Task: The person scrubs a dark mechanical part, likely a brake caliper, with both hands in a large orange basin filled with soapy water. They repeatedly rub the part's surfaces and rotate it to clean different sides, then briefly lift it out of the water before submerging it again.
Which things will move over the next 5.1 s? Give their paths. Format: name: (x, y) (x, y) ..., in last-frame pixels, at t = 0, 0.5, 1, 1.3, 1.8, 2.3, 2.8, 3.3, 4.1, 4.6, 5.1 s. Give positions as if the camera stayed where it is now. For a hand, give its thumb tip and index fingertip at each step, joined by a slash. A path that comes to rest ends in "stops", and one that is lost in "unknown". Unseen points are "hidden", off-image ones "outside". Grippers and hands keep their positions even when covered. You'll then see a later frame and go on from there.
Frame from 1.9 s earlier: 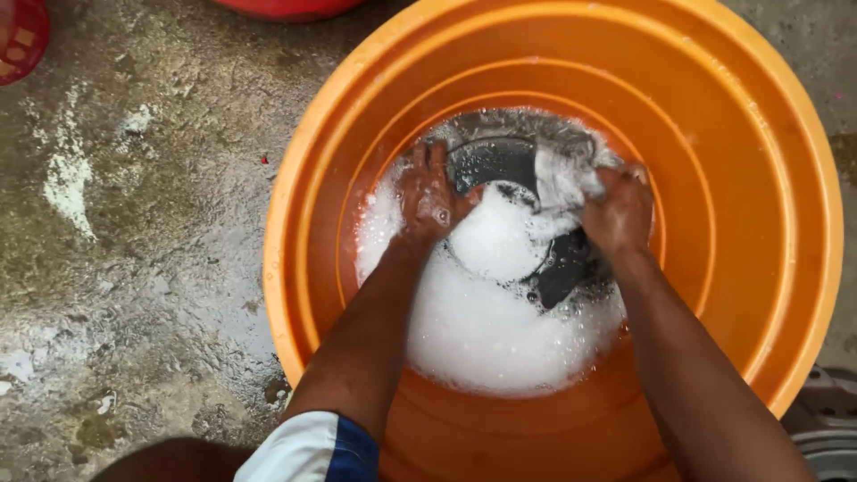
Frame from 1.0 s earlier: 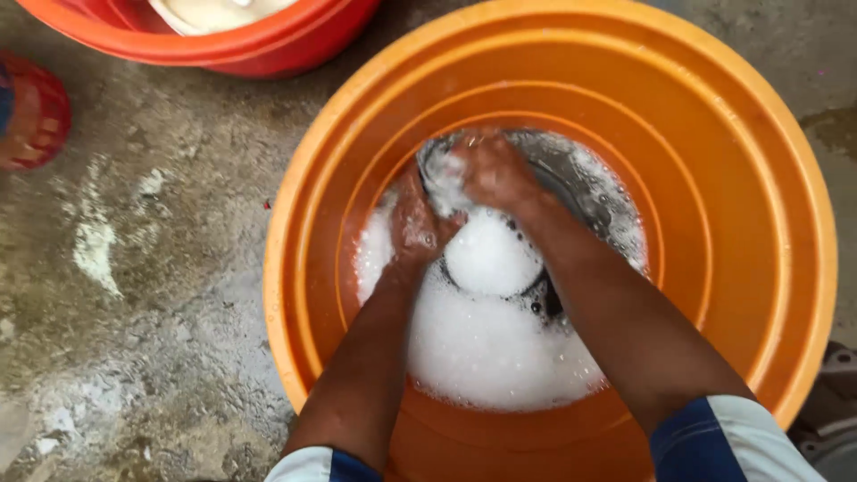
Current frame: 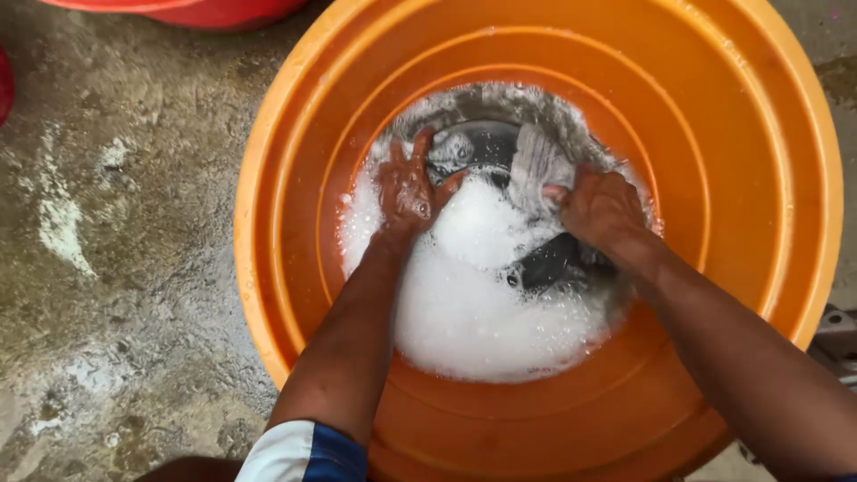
dark ring-shaped metal part: (502, 167) (527, 222) (505, 151) (522, 162) (516, 154) (517, 160) (528, 147) (514, 166) (517, 163) (521, 165) (486, 160)
gray washcloth: (542, 171) (473, 142) (563, 172) (646, 95) (565, 133) (561, 146) (589, 164) (562, 133) (571, 100) (585, 140) (553, 116)
left hand: (466, 172)/(429, 122) (452, 180)/(413, 127) (466, 176)/(419, 125) (461, 165)/(412, 121) (467, 168)/(413, 118) (462, 174)/(422, 127) (448, 184)/(397, 156) (466, 185)/(433, 132) (465, 182)/(426, 130) (470, 183)/(428, 133) (464, 180)/(420, 140)
right hand: (559, 176)/(584, 182) (474, 145)/(484, 107) (590, 170)/(590, 157) (667, 112)/(670, 69) (558, 142)/(568, 125) (543, 159)/(554, 139) (576, 172)/(587, 158) (547, 158)/(549, 137) (514, 122)/(516, 116) (533, 155)/(565, 155) (485, 140)/(503, 126)

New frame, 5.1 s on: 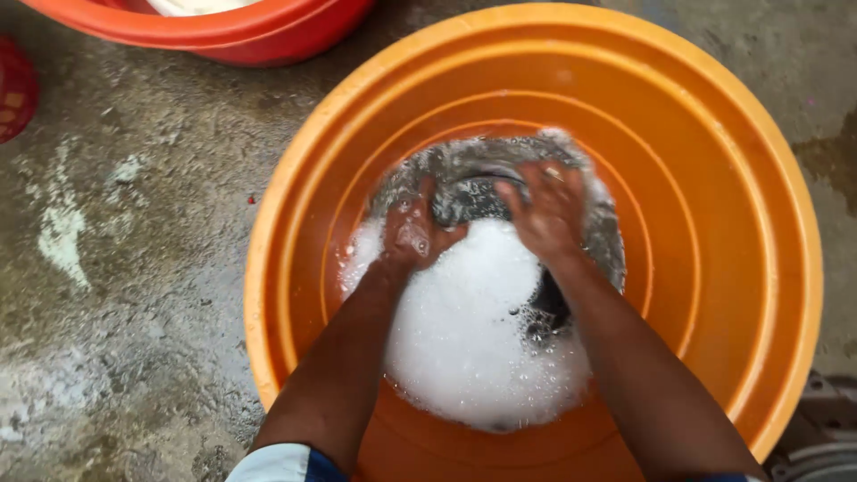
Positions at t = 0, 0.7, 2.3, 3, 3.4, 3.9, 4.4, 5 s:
dark ring-shaped metal part: (495, 208) (521, 231) (528, 226) (526, 254) (481, 237) (486, 221) (529, 248) (493, 249)
gray washcloth: (562, 174) (444, 184) (456, 175) (486, 159) (498, 205) (519, 222) (475, 285) (522, 193)
left hand: (473, 225)/(434, 183) (465, 221)/(428, 171) (426, 168)/(434, 173) (431, 180)/(440, 186) (428, 176)/(425, 190) (437, 177)/(425, 181) (439, 188)/(428, 179) (455, 194)/(430, 172)
right hand: (497, 190)/(515, 178) (420, 176)/(439, 189) (446, 210)/(445, 209) (452, 198)/(465, 157) (499, 256)/(502, 214) (516, 264)/(525, 247) (429, 293)/(445, 264) (527, 211)/(536, 174)

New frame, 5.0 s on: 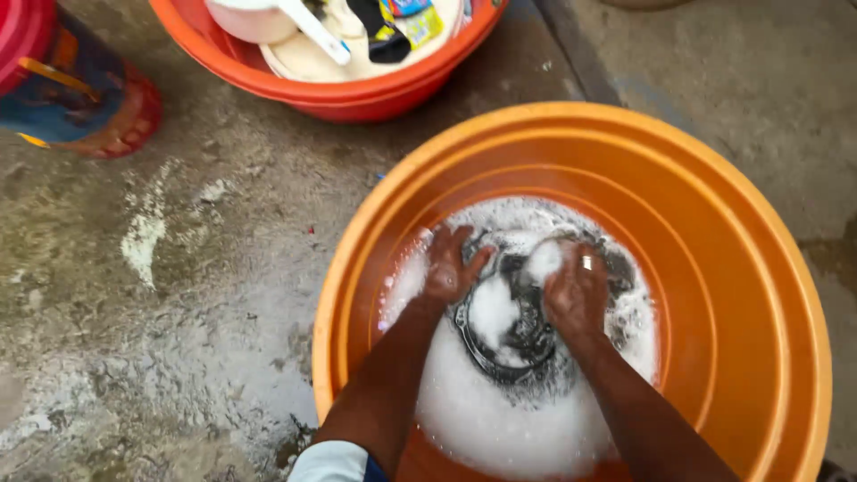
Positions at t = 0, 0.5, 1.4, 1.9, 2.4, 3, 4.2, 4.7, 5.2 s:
dark ring-shaped metal part: (520, 308) (519, 286) (523, 274) (543, 296) (540, 270) (553, 289) (512, 278) (553, 290) (549, 284)
gray washcloth: (552, 261) (565, 265) (571, 241) (582, 252) (594, 264) (482, 251) (532, 238) (498, 229) (489, 237)
left hand: (491, 252)/(471, 231) (460, 256)/(459, 242) (490, 253)/(474, 242) (476, 246)/(460, 229) (491, 253)/(471, 224) (476, 242)/(460, 229) (468, 235)/(461, 221) (461, 241)/(452, 226) (472, 246)/(464, 226)
right hand: (555, 279)/(566, 246) (559, 294)/(568, 257) (558, 248)/(573, 233) (493, 257)/(502, 239) (585, 266)/(589, 270) (475, 262)/(480, 249) (519, 247)/(530, 234) (480, 235)/(480, 242) (463, 265)/(467, 258)

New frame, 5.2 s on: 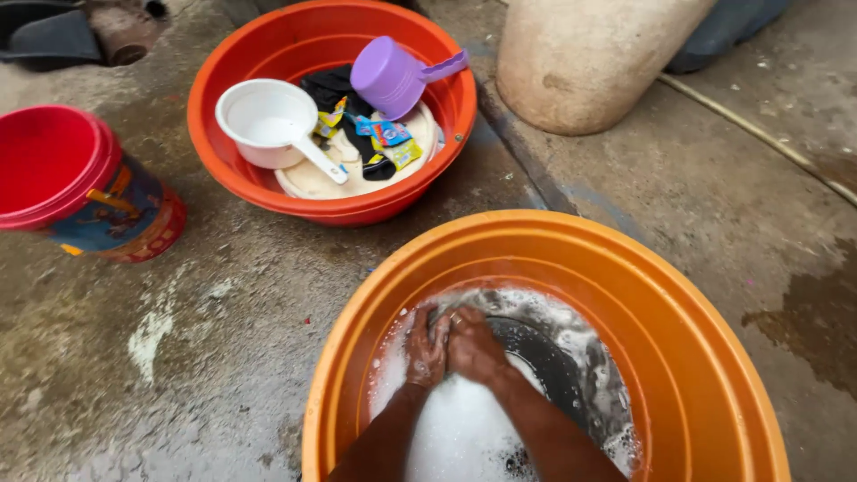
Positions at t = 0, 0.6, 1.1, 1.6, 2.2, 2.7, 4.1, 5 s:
dark ring-shaped metal part: (522, 355) (523, 379) (518, 360) (524, 361) (543, 365) (540, 368) (524, 368) (532, 367)
gray washcloth: (462, 313) (453, 321) (579, 368) (577, 362) (574, 360) hidden hidden hidden
left hand: (449, 323)/(442, 305) (456, 321)/(442, 306) (469, 329)/(463, 314) (469, 339)/(456, 319) (468, 363)/(444, 318) (468, 362)/(442, 317) (467, 361)/(432, 318) (474, 354)/(426, 315)
right hand: (440, 339)/(444, 334) (455, 344)/(455, 322) (576, 365)/(586, 349) (582, 363)/(588, 352) (575, 356)/(578, 350) (566, 342)/(581, 337) (554, 335)/(577, 337) (556, 334)/(579, 336)

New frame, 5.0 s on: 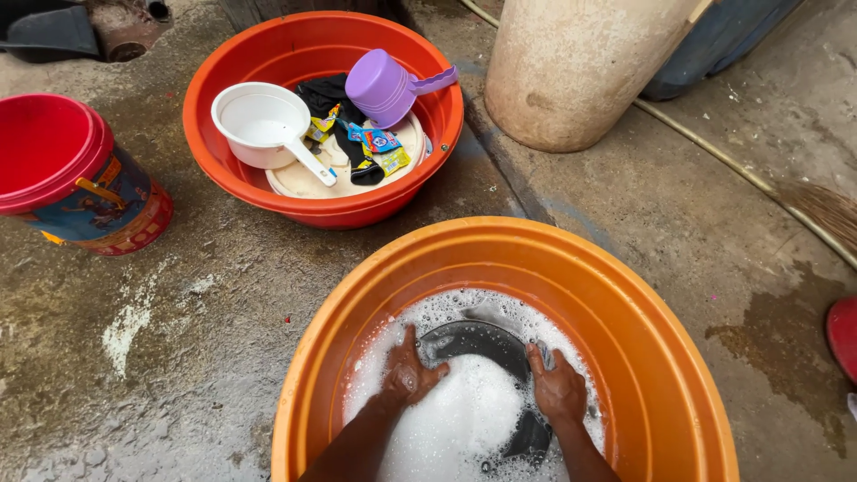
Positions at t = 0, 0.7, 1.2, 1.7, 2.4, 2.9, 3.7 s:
dark ring-shaped metal part: (498, 351) (506, 358) (514, 358) (509, 366) (507, 379) (517, 385) (517, 385)
gray washcloth: hidden hidden hidden hidden hidden (517, 345) (484, 340)
left hand: (452, 361)/(408, 322) (424, 330)/(394, 332) (441, 331)/(401, 321) (435, 342)/(401, 324) (463, 302)/(468, 280) (465, 334)/(463, 330) (472, 347)/(473, 351)
right hand: (532, 344)/(554, 349) (530, 344)/(557, 351) (538, 352)/(562, 364) (533, 356)/(560, 368) (527, 359)/(553, 374) (504, 350)/(512, 352) (479, 359)/(481, 358)

